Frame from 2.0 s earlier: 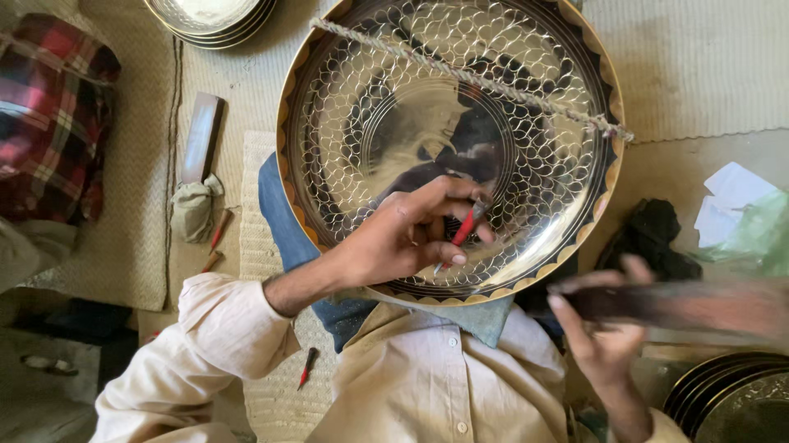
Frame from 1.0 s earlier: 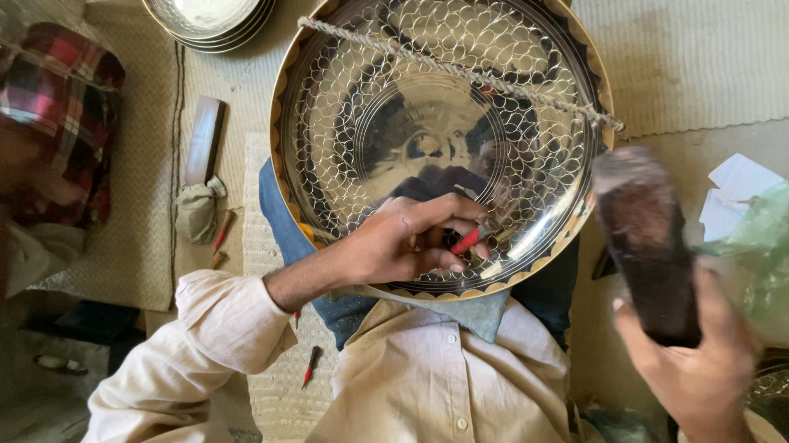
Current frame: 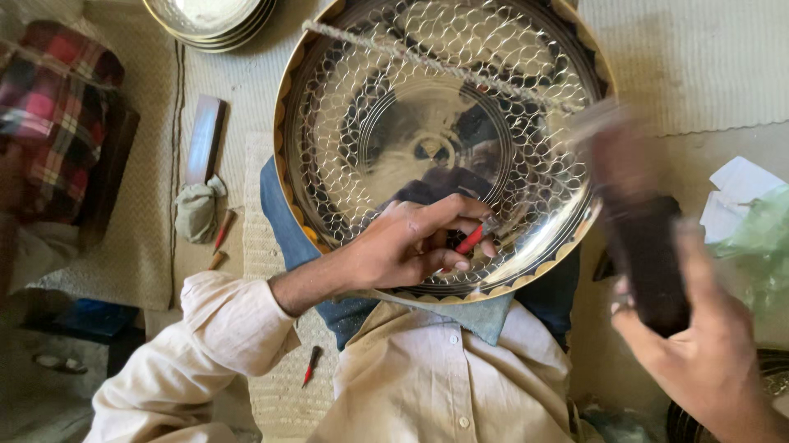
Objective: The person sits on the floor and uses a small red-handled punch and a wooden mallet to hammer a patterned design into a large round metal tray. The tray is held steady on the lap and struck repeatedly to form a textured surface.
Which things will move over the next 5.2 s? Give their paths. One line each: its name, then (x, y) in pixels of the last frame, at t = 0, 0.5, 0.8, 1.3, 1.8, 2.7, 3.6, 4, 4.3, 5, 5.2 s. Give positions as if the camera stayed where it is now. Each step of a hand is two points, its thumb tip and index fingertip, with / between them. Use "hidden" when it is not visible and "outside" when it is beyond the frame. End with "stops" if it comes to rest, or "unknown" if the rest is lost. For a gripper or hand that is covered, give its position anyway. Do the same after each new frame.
dark wooden mallet: (634, 221) (593, 236) (721, 276) (624, 218) (650, 193) (656, 203) (713, 200) (709, 276) (696, 289) (702, 265) (713, 273)
left hand: (464, 264)/(486, 219) (466, 261)/(485, 213) (464, 267)/(482, 217) (466, 265)/(486, 216) (470, 263)/(490, 216) (466, 270)/(491, 227) (463, 262)/(493, 226) (432, 289)/(440, 284) outside (464, 253)/(481, 207) (465, 259)/(488, 223)
right hand: (616, 310)/(677, 212) (606, 297)/(657, 232) (629, 300)/(663, 273) (620, 294)/(664, 204) (626, 289)/(696, 192) (622, 293)/(687, 192) (635, 287)/(658, 251) (605, 283)/(669, 256) (582, 267)/(703, 245) (591, 292)/(664, 250) (604, 301)/(673, 263)

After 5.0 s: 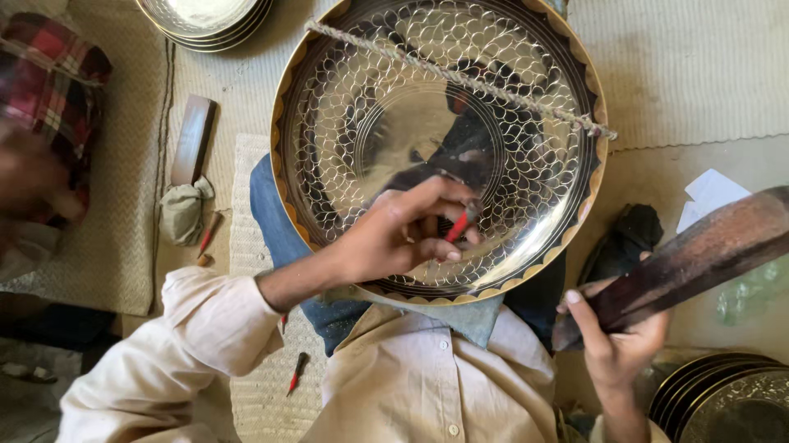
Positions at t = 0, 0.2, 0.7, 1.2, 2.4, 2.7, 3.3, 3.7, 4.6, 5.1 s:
red-handled punch: (460, 225) (466, 241) (470, 241) (472, 241) (466, 245) (466, 223) (465, 236) (473, 234) stops
dark wooden mallet: (678, 268) (688, 276) (691, 302) (652, 196) (553, 244) (590, 234) (542, 235) (666, 178) (603, 205) (589, 210)
left hand: (457, 251)/(475, 207) (459, 257)/(482, 221) (464, 268)/(486, 221) (467, 264)/(491, 219) (463, 268)/(481, 233) (462, 246)/(478, 205) (464, 257)/(488, 211) (463, 259)/(485, 217) (463, 254)/(493, 217) (468, 257)/(496, 222)
right hand: (576, 294)/(644, 254) (588, 303)/(652, 267) (613, 293)/(691, 256) (602, 289)/(674, 205) (616, 299)/(604, 234) (593, 295)/(639, 230) (599, 293)/(596, 258) (601, 275)/(680, 200) (581, 272)/(599, 241) (596, 268)/(630, 205)

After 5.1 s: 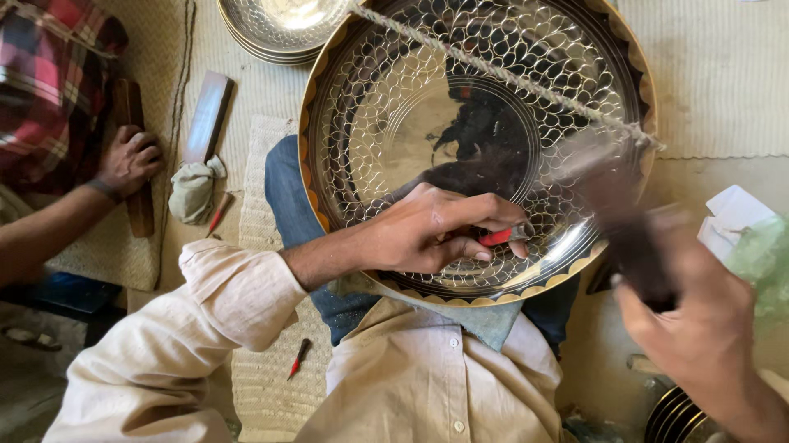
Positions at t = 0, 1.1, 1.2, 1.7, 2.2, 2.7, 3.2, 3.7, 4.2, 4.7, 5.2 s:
red-handled punch: (498, 236) (478, 206) (477, 210) (483, 221) (483, 222) (488, 221) (487, 224) (480, 230) (484, 226) (475, 215) (494, 227)
dark wooden mallet: (616, 215) (684, 279) (677, 244) (727, 278) (676, 180) (665, 171) (590, 191) (544, 219) (569, 219) (600, 229) (676, 260)
left hand: (491, 255)/(525, 221) (472, 231)/(499, 181) (473, 232)/(501, 182) (473, 241)/(504, 201) (474, 237)/(503, 201) (476, 239)/(508, 200) (477, 238)/(509, 204) (481, 247)/(506, 214) (477, 241)/(513, 206) (478, 227)/(507, 195) (484, 246)/(515, 209)
right hand: (618, 275)/(662, 213) (567, 278)/(636, 258) (571, 283)/(632, 256) (638, 287)/(766, 274) (622, 270)/(687, 199) (620, 264)/(648, 222) (618, 267)/(644, 220) (627, 280)/(609, 221) (607, 289)/(629, 226) (607, 289)/(649, 245) (570, 282)/(633, 264)

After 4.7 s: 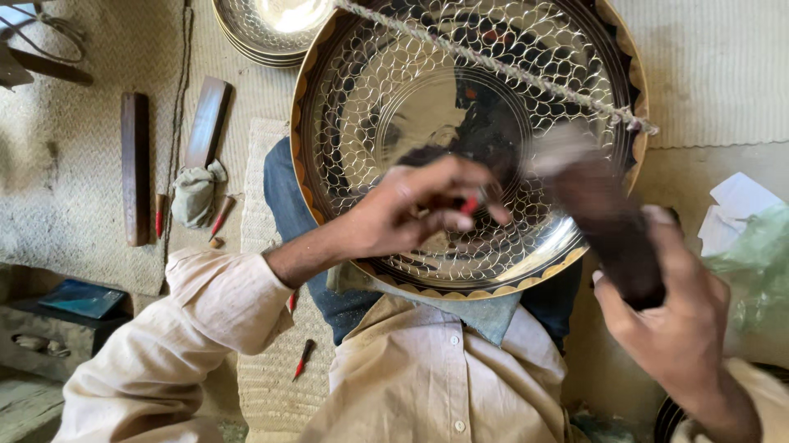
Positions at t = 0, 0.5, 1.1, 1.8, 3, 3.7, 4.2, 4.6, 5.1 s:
red-handled punch: (471, 204) (491, 216) (491, 218) (492, 219) (496, 224) (496, 227) (489, 224) (483, 192) (497, 218)
dark wooden mallet: (602, 215) (683, 246) (716, 310) (662, 184) (663, 177) (681, 181) (580, 234) (685, 276) (727, 317)
left hand: (475, 217)/(502, 183) (481, 236)/(511, 197) (483, 241)/(515, 201) (474, 234)/(512, 201) (480, 244)/(515, 207) (481, 245)/(517, 209) (486, 238)/(511, 223) (479, 214)/(501, 170) (485, 236)/(525, 202)
right hand: (611, 277)/(651, 230) (574, 272)/(639, 252) (630, 287)/(687, 281) (608, 268)/(658, 212) (614, 270)/(655, 213) (619, 267)/(693, 186) (617, 283)/(646, 235) (565, 271)/(630, 244) (658, 295)/(742, 292)

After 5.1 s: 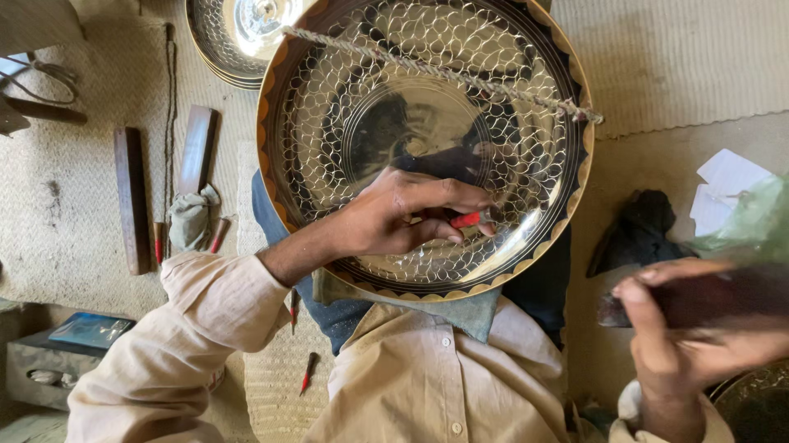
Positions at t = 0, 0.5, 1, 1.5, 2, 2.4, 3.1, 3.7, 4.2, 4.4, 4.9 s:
red-handled punch: (470, 219) (469, 221) (472, 219) (472, 221) (469, 219) (465, 219) (457, 185) (456, 192) (459, 191) stops
dark wooden mallet: (703, 298) (542, 215) (590, 194) (656, 172) (554, 213) (557, 205) (652, 243) (594, 167) (556, 150) (546, 153) (600, 117)
left hand: (462, 237)/(494, 201) (458, 238)/(488, 208) (459, 238)/(491, 203) (459, 241)/(487, 203) (464, 241)/(490, 199) (461, 241)/(485, 201) (453, 211)/(460, 156) (456, 213)/(464, 163) (452, 214)/(463, 169) (457, 217)/(466, 165) (461, 217)/(472, 170)
right hand: (636, 281)/(714, 271) (592, 266)/(603, 208) (593, 261)/(639, 185) (591, 254)/(623, 194) (610, 269)/(608, 247) (607, 264)/(628, 194) (551, 253)/(571, 250) (611, 227)/(670, 157) (605, 226)/(631, 131) (603, 210)/(623, 123) (612, 214)/(655, 110)

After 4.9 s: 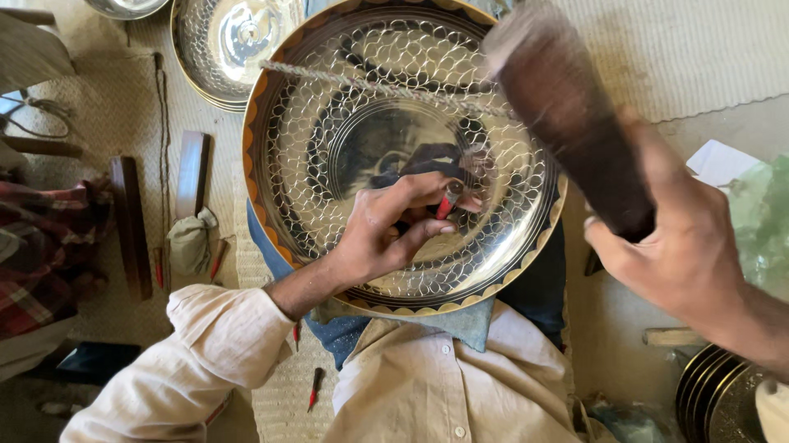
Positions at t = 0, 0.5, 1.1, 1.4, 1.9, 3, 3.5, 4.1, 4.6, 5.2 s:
red-handled punch: (446, 203) (446, 208) (449, 210) (446, 216) (450, 212) (449, 216) (451, 219) (444, 220) (253, 150) hidden
dark wooden mallet: (573, 123) (526, 180) (601, 129) (523, 200) (568, 184) (560, 185) (594, 172) (559, 214) (611, 341) (526, 334)
left hand: (446, 228)/(453, 182) (447, 232)/(450, 183) (444, 235)/(452, 188) (449, 236)/(460, 188) (447, 234)/(457, 188) (442, 233)/(458, 190) (444, 242)/(463, 194) (446, 234)/(467, 196) (270, 155)/(239, 132) (328, 179)/(330, 160)
right hand: (594, 217)/(624, 115) (600, 226)/(575, 166) (591, 235)/(622, 137) (612, 226)/(567, 173) (600, 242)/(622, 154) (602, 239)/(618, 167) (598, 240)/(610, 176) (603, 247)/(607, 193) (595, 330)/(600, 304) (403, 402)/(401, 399)

